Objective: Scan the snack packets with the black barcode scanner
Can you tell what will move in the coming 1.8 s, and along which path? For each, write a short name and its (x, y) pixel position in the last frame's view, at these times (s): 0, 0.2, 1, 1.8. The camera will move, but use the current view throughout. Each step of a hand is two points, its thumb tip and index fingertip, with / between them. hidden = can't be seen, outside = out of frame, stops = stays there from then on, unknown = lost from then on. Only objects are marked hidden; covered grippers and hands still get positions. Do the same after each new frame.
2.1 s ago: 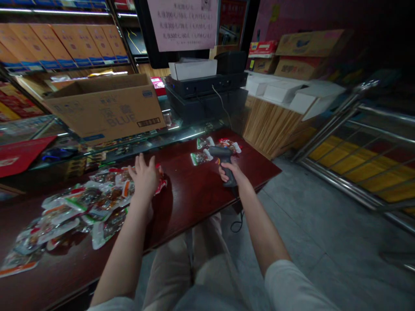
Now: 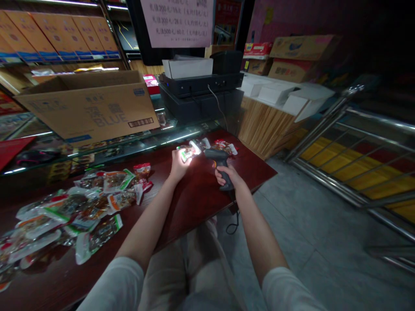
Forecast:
green-edged clear snack packet: (188, 153) (174, 157) (139, 172) (142, 171)
left hand: (189, 159)/(185, 150) (175, 162)/(172, 153) (162, 176)/(154, 175) (202, 149)/(196, 143)

